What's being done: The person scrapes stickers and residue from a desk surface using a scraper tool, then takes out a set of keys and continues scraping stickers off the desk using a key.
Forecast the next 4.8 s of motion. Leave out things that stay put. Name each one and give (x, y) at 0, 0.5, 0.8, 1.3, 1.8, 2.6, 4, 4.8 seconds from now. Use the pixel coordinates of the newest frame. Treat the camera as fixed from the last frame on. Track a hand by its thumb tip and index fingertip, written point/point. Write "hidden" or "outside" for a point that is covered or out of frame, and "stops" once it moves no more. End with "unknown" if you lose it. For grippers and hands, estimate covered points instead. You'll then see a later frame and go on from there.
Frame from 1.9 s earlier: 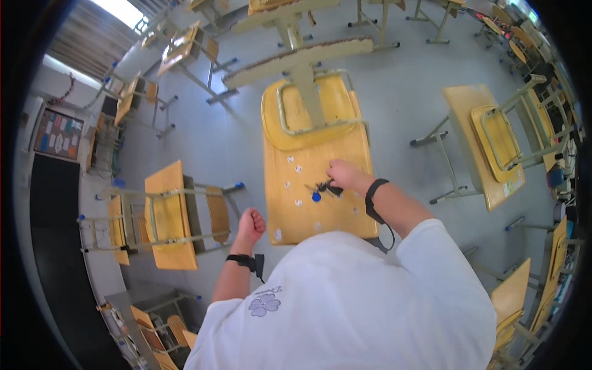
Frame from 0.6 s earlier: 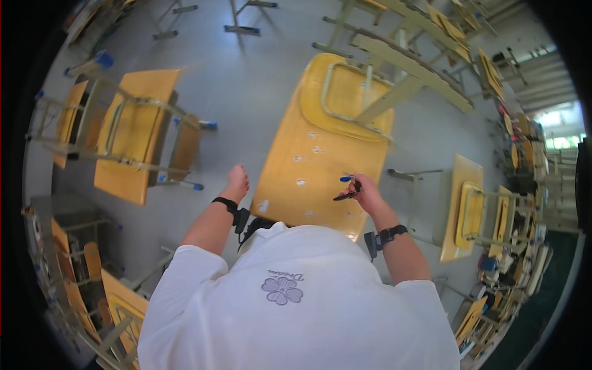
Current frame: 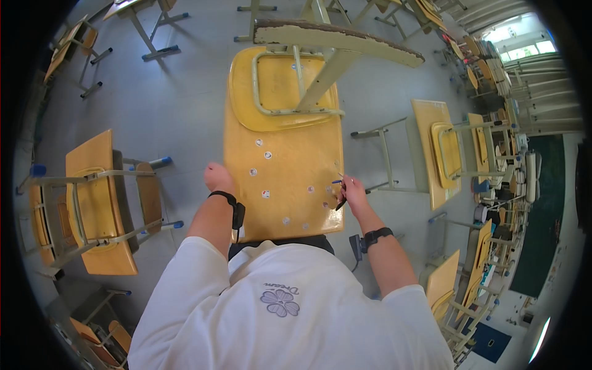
bunch of keys with blue fob and charm: (339, 192) (336, 185) (334, 183) (331, 178) (336, 182) (332, 181) (326, 179) (315, 174)
right hand: (345, 175)/(343, 182) (338, 166)/(337, 175) (337, 163)/(338, 173) (335, 159)/(336, 169) (337, 164)/(340, 174) (334, 163)/(336, 172) (330, 160)/(332, 168) (321, 152)/(322, 161)

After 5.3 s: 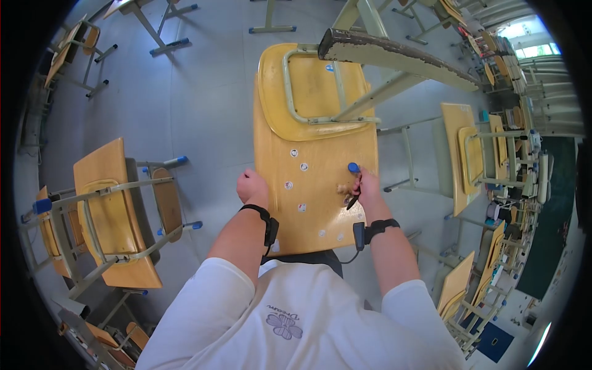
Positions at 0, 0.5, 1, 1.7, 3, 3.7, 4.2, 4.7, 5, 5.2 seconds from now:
bunch of keys with blue fob and charm: (352, 185) (349, 177) (348, 175) (362, 182) (360, 178) (360, 180) (359, 176) stops
right hand: (362, 162)/(361, 172) (361, 156)/(358, 164) (358, 152)/(356, 161) (372, 159)/(370, 170) (369, 156)/(369, 164) (369, 159)/(370, 166) (369, 154)/(369, 162) stops

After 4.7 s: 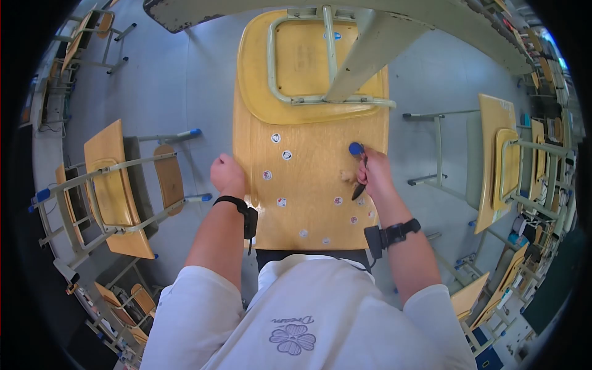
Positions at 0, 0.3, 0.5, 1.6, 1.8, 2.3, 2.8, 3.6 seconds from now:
bunch of keys with blue fob and charm: (357, 168) (356, 166) (360, 169) (342, 171) (320, 176) (328, 180) stops
right hand: (367, 144)/(366, 156) (366, 144)/(366, 154) (369, 146)/(368, 156) (344, 151)/(342, 161) (313, 171)/(320, 170) (336, 139)/(339, 133) (357, 131)/(359, 131) (361, 146)/(363, 145)

